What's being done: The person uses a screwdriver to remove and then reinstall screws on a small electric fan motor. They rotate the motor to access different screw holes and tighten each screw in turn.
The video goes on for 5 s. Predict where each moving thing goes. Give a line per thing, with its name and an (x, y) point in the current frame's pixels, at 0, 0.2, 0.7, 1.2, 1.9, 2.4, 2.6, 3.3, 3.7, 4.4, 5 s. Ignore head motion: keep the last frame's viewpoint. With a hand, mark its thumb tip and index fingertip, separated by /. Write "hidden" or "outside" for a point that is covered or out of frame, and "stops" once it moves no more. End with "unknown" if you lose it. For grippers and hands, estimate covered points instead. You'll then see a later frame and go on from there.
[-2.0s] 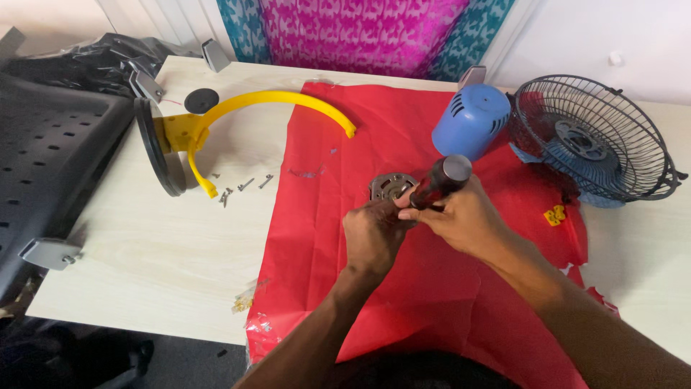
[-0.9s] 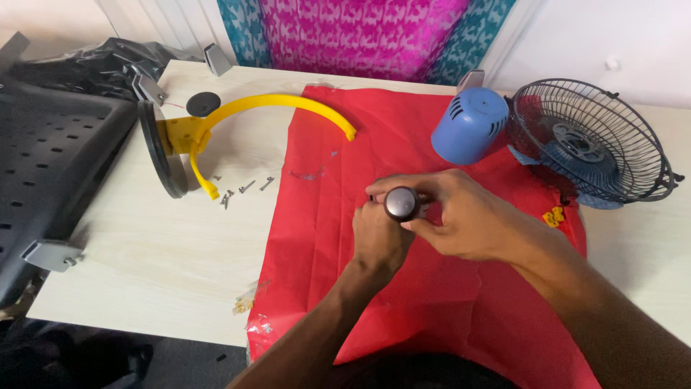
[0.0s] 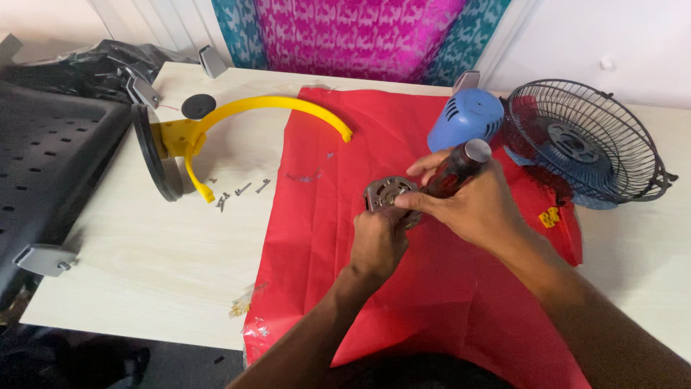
small metal fan motor: (389, 198) (385, 195) (388, 191) (386, 193) (389, 193) (385, 196) (384, 196) (391, 201) (390, 200) (367, 192) (364, 191)
screwdriver with dark red handle: (445, 179) (441, 190) (442, 182) (443, 194) (440, 190) (432, 193) (424, 202) (460, 182) (480, 179) (433, 208) (445, 212)
left hand: (403, 219)/(413, 209) (417, 222)/(417, 201) (411, 215)/(417, 197) (410, 218)/(417, 206) (393, 223)/(400, 221) (401, 219)/(395, 206) (385, 216)/(387, 205) (404, 235)/(378, 182) (390, 229)/(382, 173) (367, 229)/(362, 162) (368, 214)/(352, 161)
right hand: (403, 200)/(416, 180) (415, 224)/(403, 203) (396, 196)/(431, 189) (418, 231)/(403, 211) (389, 206)/(419, 196) (403, 224)/(398, 204) (395, 229)/(396, 204) (429, 192)/(434, 179) (528, 150)/(486, 165) (444, 222)/(445, 207) (440, 217)/(439, 209)

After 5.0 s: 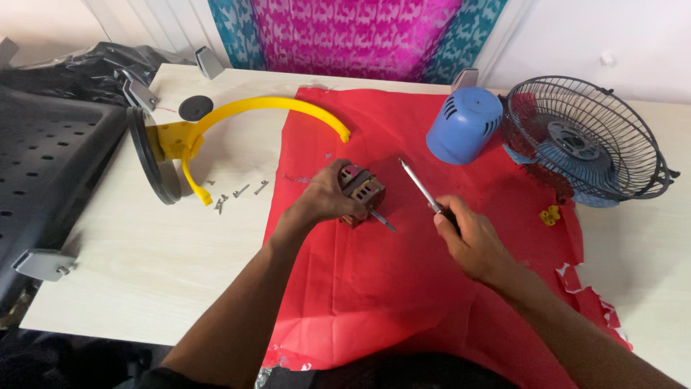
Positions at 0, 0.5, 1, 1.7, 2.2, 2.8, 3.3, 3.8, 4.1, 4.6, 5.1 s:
screwdriver with dark red handle: (441, 211) (431, 243) (427, 239) (451, 236) (441, 253) (458, 241) (436, 248) (454, 235) (437, 252) (437, 250) (462, 233)
left hand: (364, 214)/(348, 162) (364, 212)/(347, 167) (364, 214)/(349, 169) (365, 211)/(352, 168) (365, 215)/(359, 183) (369, 214)/(342, 163) (367, 218)/(345, 162) (366, 213)/(342, 162) (367, 216)/(351, 174) (367, 214)/(350, 170) (376, 205)/(343, 161)
right hand: (436, 216)/(435, 209) (422, 242)/(418, 230) (421, 236)/(420, 234) (414, 220)/(421, 224) (404, 220)/(399, 235) (397, 212)/(402, 217) (391, 209)/(393, 220) (389, 207)/(391, 212) (388, 208)/(389, 225) (384, 210)/(388, 215) (383, 203)/(391, 209)

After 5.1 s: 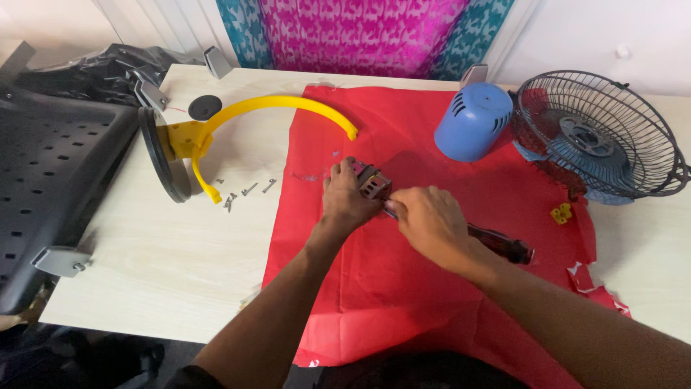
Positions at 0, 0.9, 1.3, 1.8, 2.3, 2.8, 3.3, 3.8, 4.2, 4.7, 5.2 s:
small metal fan motor: (373, 183) (368, 187) (377, 193) (390, 196) (374, 193) (403, 182) (405, 181) stops
screwdriver with dark red handle: (471, 232) (440, 253) (447, 249) (379, 213) (337, 214) (342, 240) (342, 247) (344, 241) (346, 236) (345, 242) (347, 233)
left hand: (383, 204)/(350, 160) (386, 219)/(340, 159) (380, 217)/(378, 160) (389, 162)/(393, 158) (343, 166)/(357, 194) (368, 197)/(376, 202) (373, 208)/(380, 216) (374, 206)/(381, 220) (378, 203)/(380, 216) (375, 206)/(378, 210) (385, 197)/(383, 211)
right hand: (391, 202)/(398, 208) (392, 202)/(396, 216) (411, 192)/(406, 205) (423, 141)/(411, 147) (373, 228)/(376, 161) (395, 205)/(421, 153) (400, 206)/(421, 153) (401, 205)/(425, 154) (402, 205)/(418, 159) (399, 206)/(427, 164) (403, 208)/(414, 157)

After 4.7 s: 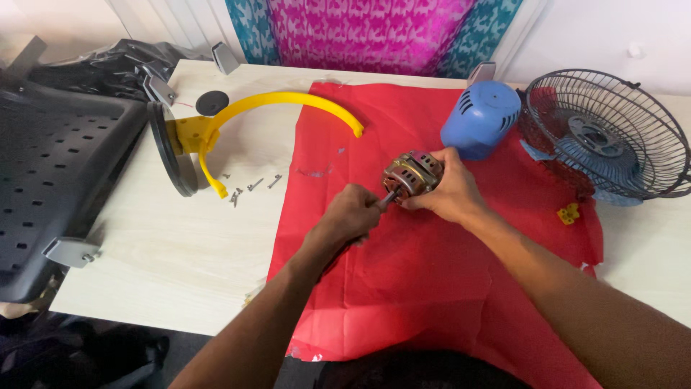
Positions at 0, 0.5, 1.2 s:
screwdriver with dark red handle: (350, 239) (351, 230) (353, 220)
left hand: (380, 203)/(383, 207) (390, 194)/(388, 209) (383, 189)/(379, 207)
right hand: (405, 203)/(433, 162) (408, 205)/(420, 155) (405, 205)/(421, 153)

